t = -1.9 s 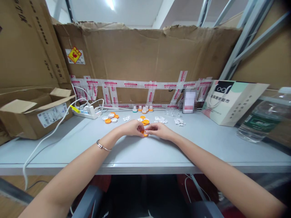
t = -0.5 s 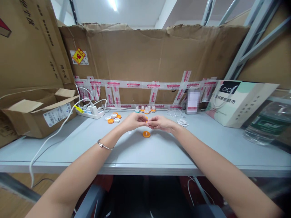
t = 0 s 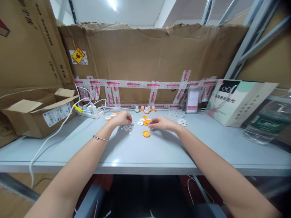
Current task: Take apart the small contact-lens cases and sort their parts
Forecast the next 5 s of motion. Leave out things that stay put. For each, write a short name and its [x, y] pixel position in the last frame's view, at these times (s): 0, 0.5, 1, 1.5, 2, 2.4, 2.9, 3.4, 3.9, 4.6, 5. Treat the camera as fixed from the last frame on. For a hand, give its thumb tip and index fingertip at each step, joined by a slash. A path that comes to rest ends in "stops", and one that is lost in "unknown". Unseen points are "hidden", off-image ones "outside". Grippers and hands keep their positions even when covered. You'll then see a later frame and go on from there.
flat orange disc: [146, 134] [146, 133] [146, 134] [147, 134] [147, 132] [148, 131] [147, 131] [147, 131] [148, 128] [150, 120] [148, 120]
left hand: [130, 123]/[132, 123] [133, 124]/[133, 124] [147, 134]/[147, 134] [145, 133]/[143, 135] [146, 130]/[146, 131] [146, 129]/[145, 130] [147, 126]/[147, 127] [118, 121]/[117, 121] [106, 127]/[107, 129] [127, 121]/[126, 123] [146, 133]/[151, 133]
right hand: [148, 128]/[149, 127] [149, 139]/[146, 131] [149, 138]/[148, 134] [150, 139]/[147, 134] [149, 135]/[147, 132] [149, 135]/[148, 131] [149, 135]/[147, 131] [149, 135]/[147, 129] [149, 132]/[147, 126] [150, 123]/[151, 119] [147, 122]/[147, 119]

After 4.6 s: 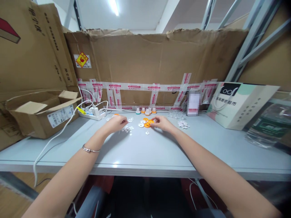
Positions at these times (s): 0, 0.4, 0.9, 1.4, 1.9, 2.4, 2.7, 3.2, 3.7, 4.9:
clear plastic dome cover: [147, 111] [147, 111] [147, 111] [147, 111] [147, 110] [147, 110] [151, 109] [144, 121] [157, 114] [149, 108]
tiny white plastic ring: [147, 133] [149, 132] [125, 115] [127, 117] hidden hidden hidden hidden hidden hidden
left hand: [128, 123]/[127, 125] [147, 135]/[151, 134] [125, 117]/[127, 119] [127, 121]/[129, 117] [127, 115]/[128, 115] [128, 115]/[130, 116] [130, 117]/[131, 117] [139, 118]/[142, 116] [153, 114]/[150, 111] [150, 114]/[148, 111]
right hand: [150, 125]/[152, 121] [147, 123]/[148, 121] [152, 118]/[152, 115] [160, 111]/[160, 112] [143, 110]/[149, 108] [145, 110]/[149, 109] [149, 111]/[152, 110] [145, 127]/[144, 123] [157, 117]/[158, 114] [148, 110]/[148, 109]

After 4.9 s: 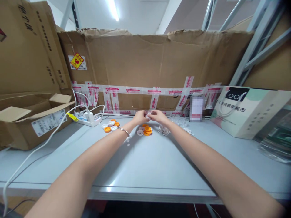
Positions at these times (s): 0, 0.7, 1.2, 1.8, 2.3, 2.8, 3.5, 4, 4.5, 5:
orange lens case base: [147, 119] [147, 148] [147, 149] [148, 150] [146, 146] [148, 146] [146, 142] [147, 143] [149, 146] [149, 146]
clear plastic dome cover: [149, 114] [150, 138] [178, 112] [175, 122] hidden hidden hidden hidden hidden hidden
round white case insert: [147, 117] [147, 146] [147, 147] [148, 148] [146, 144] [148, 144] [146, 140] [147, 141] [149, 143] [149, 143]
small white lens holder: hidden [148, 142] [148, 143] [149, 144] [146, 140] [149, 140] [148, 136] [149, 133] [151, 132] [150, 124]
left hand: [149, 121]/[148, 117] [150, 152]/[149, 145] [149, 153]/[147, 146] [151, 155]/[149, 146] [148, 151]/[147, 142] [151, 151]/[148, 144] [151, 146]/[147, 141] [151, 146]/[150, 144] [151, 138]/[152, 132] [148, 127]/[152, 123]
right hand: [148, 116]/[148, 115] [149, 140]/[148, 137] [179, 113]/[181, 109] [176, 125]/[177, 120] [169, 121]/[171, 119] [148, 144]/[146, 143] [147, 140]/[146, 139] [149, 136]/[146, 134] [149, 136]/[150, 134] [152, 128]/[149, 126]

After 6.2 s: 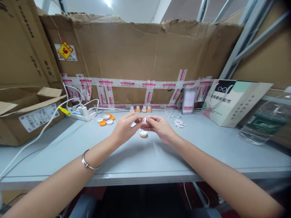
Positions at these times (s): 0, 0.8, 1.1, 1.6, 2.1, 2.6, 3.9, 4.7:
small white lens holder: [144, 120] [137, 115] [138, 114] [143, 121] [144, 122] [146, 122] [147, 120] [148, 123]
left hand: [144, 122]/[146, 119] [139, 117]/[140, 116] [139, 116]/[141, 112] [144, 123]/[143, 121] [144, 124]/[146, 122] [144, 124]/[148, 122] [141, 124]/[146, 122] [144, 119]/[143, 121]
right hand: [145, 119]/[142, 121] [163, 118]/[164, 118] [162, 118]/[162, 117] [144, 120]/[142, 122] [146, 120]/[145, 123] [147, 119]/[148, 123] [148, 118]/[143, 119] [148, 118]/[147, 123]

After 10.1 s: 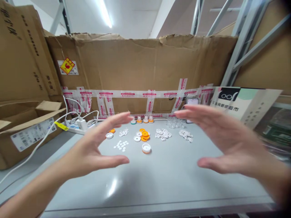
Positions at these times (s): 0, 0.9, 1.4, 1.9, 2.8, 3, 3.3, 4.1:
round white case insert: [146, 147] [146, 147] [146, 147] [146, 147] [147, 147] [147, 147] [147, 146] [143, 137]

